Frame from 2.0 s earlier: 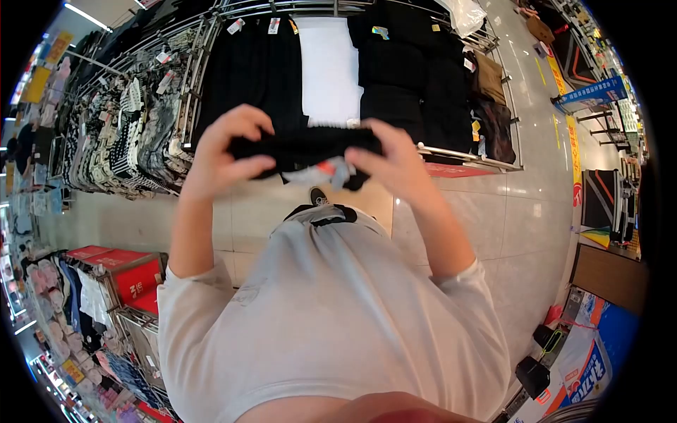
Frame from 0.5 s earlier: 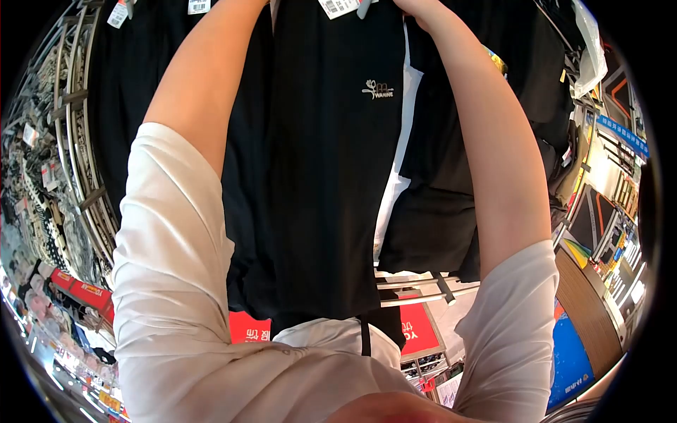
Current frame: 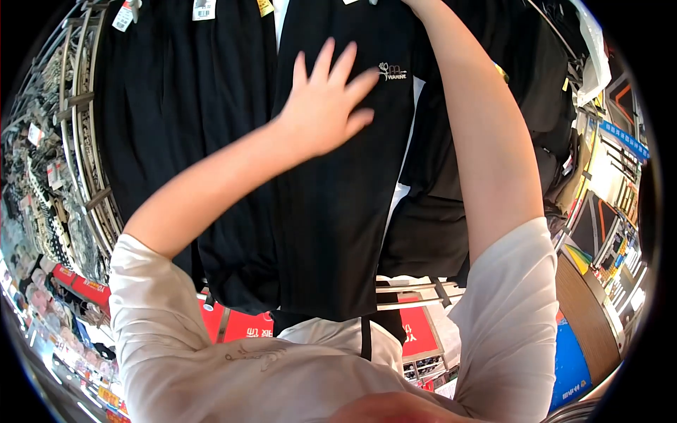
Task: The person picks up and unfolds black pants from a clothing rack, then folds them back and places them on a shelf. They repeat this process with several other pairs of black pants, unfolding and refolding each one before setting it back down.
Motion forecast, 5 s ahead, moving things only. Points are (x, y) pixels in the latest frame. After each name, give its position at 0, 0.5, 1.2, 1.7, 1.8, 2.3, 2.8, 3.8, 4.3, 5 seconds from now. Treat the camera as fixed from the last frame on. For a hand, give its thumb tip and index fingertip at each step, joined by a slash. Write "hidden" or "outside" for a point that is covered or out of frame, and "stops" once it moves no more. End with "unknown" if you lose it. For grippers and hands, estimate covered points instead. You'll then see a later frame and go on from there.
black pants with white logo: (338, 159) (346, 176) stops
black pants with white logo: (425, 238) (425, 238) (438, 243) (469, 292) (481, 319) (463, 406) outside outside outside outside
left hand: (364, 100)/(369, 63) (374, 173)/(387, 134) (429, 241)/(404, 219) (448, 270)/(435, 260) (463, 286)/(456, 281) (487, 387)/(497, 377) outside outside outside (271, 396)/(256, 388)
right hand: outside (445, 195)/(462, 176) (457, 252)/(477, 230) (519, 303)/(518, 287) (522, 354)/(527, 332) outside outside outside outside outside

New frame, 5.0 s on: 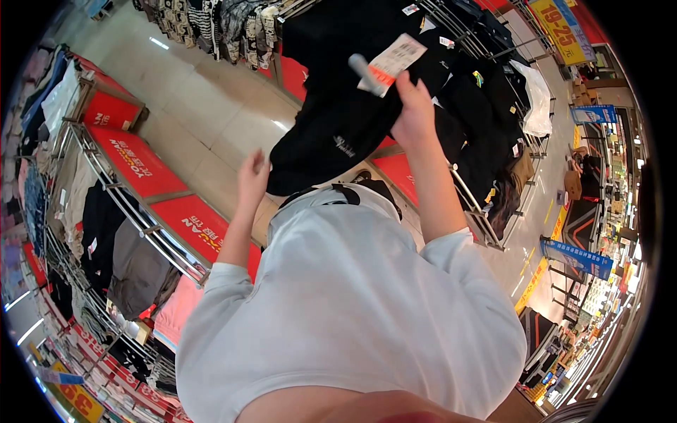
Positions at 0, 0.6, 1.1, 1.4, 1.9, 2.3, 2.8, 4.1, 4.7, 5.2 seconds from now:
black pants with white logo: (333, 127) (359, 135) (400, 122) (483, 79) (442, 62) (424, 67) (414, 77) (426, 76) stops
black pants with yellow tag: (441, 131) (441, 131) (441, 131) (441, 131) (441, 131) (441, 131) (441, 131) (446, 132) (482, 139) (482, 146)
left hand: (271, 165)/(257, 151) (335, 137)/(335, 108) (386, 110)/(395, 73) (504, 29)/(507, 15) (460, 32)/(460, 30) (445, 36)/(444, 36) (442, 31)/(442, 21) (421, 122)/(426, 110) (456, 118)/(450, 111) (471, 109)/(473, 124)
right hand: (400, 71)/(386, 61) (383, 158)/(380, 137) (436, 137)/(444, 120) (538, 68)/(539, 61) (472, 48)/(471, 50) (455, 46)/(452, 49) (456, 43)/(460, 46) (445, 142)/(444, 138) (499, 137)/(493, 129) (504, 149)/(502, 134)

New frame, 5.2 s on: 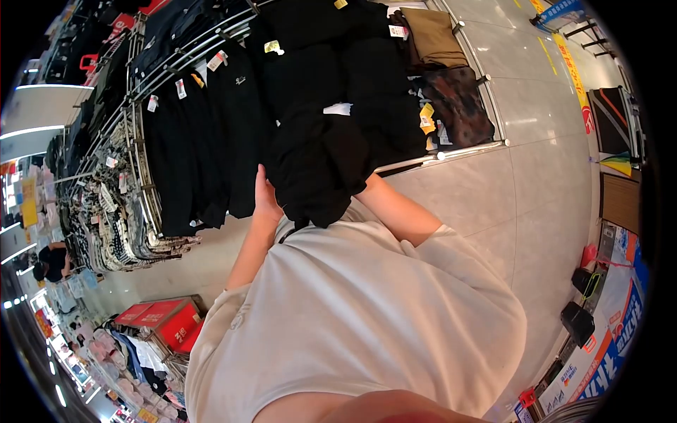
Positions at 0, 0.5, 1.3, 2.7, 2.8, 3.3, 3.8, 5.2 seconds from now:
black pants with yellow tag: (319, 169) (467, 110) (448, 108) stops
plain black pants: (305, 79) (305, 79) (305, 79) (255, 182) (257, 190) (239, 208) (212, 281) (198, 367)
left hand: (264, 163)/(291, 155) (284, 171)/(297, 168) (268, 181)/(279, 176) (245, 157)/(250, 149) (234, 162)/(244, 153) (195, 215)/(200, 193) (207, 306)/(196, 285) (192, 382)/(177, 377)
right hand: (337, 140)/(315, 127) (477, 86)/(478, 77) (348, 96)/(350, 85) (289, 209)/(281, 203) (297, 174)/(294, 162) (248, 196)/(246, 177) (199, 298)/(191, 286) (206, 370)/(198, 382)

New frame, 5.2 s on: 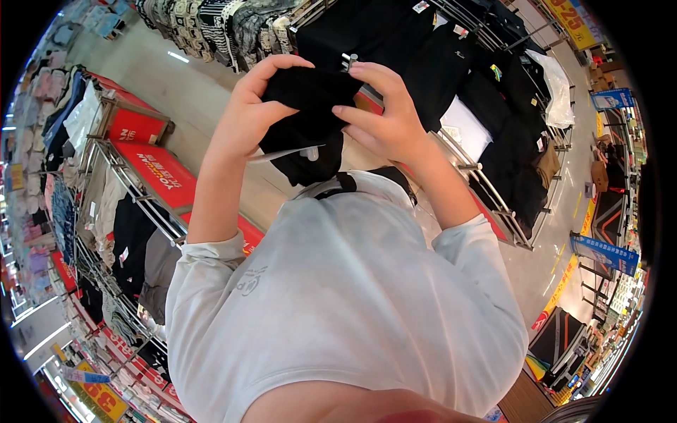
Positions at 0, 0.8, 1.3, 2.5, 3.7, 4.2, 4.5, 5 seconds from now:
plain black pants: (305, 111) (314, 122) (331, 153) (359, 203) (366, 74) (371, 110) (367, 113) (368, 130)
left hand: (300, 105)/(308, 67) (297, 124)/(319, 100) (311, 181)/(316, 147) (327, 220)/(333, 208) (351, 63)/(369, 45) (343, 91)/(369, 85) (345, 100)/(366, 91) (343, 125)/(361, 90)
right hand: (348, 121)/(336, 113) (346, 124)/(353, 116) (366, 155)/(374, 142) (384, 225)/(388, 211) (401, 119)/(423, 109) (405, 98)/(413, 89) (396, 98)/(407, 95) (407, 152)/(426, 112)

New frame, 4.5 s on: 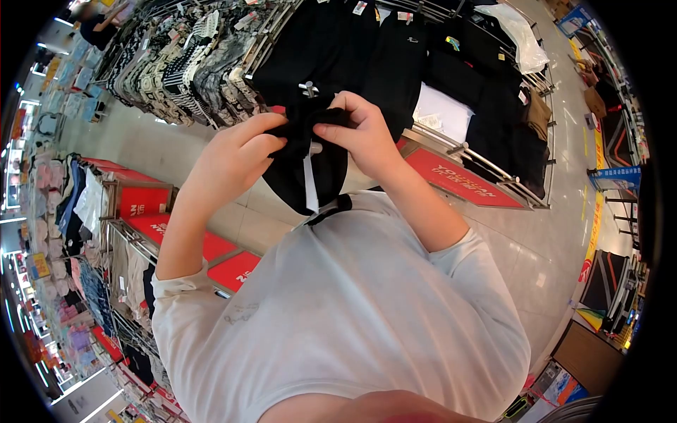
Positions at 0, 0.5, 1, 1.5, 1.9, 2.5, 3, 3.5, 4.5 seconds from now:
plain black pants: (307, 148) (312, 168) (297, 148) (325, 37) (350, 43) (340, 63) (346, 60) (343, 68) (341, 61)
left hand: (268, 153)/(276, 140) (275, 174)/(277, 139) (261, 135)/(261, 111) outside (338, 1)/outside outside (338, 0)/outside (362, 45)/(367, 35) (398, 90)/(407, 80)
right hand: (315, 130)/(326, 122) (338, 177)/(342, 133) (316, 141)/(317, 115) outside (371, 2)/outside (368, 2)/(368, 2) outside (368, 11)/(367, 2) (421, 101)/(423, 99)

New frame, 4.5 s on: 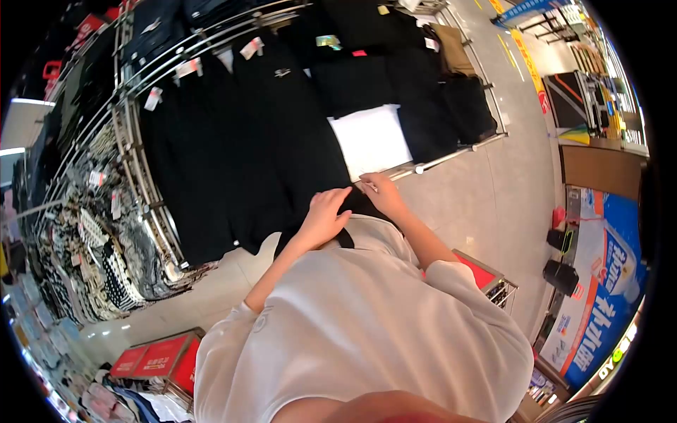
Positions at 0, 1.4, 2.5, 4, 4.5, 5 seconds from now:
black pants with red sticker: (354, 85) (354, 85) (386, 150) (350, 305) (319, 329) (330, 332)
left hand: (344, 210)/(343, 187) (472, 150)/(468, 120) (400, 124)/(407, 117) (351, 373)/(340, 378) (339, 393)/(331, 402) (362, 401)/(344, 403)
right hand: (365, 187)/(363, 179) (378, 86)/(369, 80) (429, 135)/(415, 121) (359, 375)/(346, 374) (373, 336)/(370, 333) (368, 380)/(362, 389)

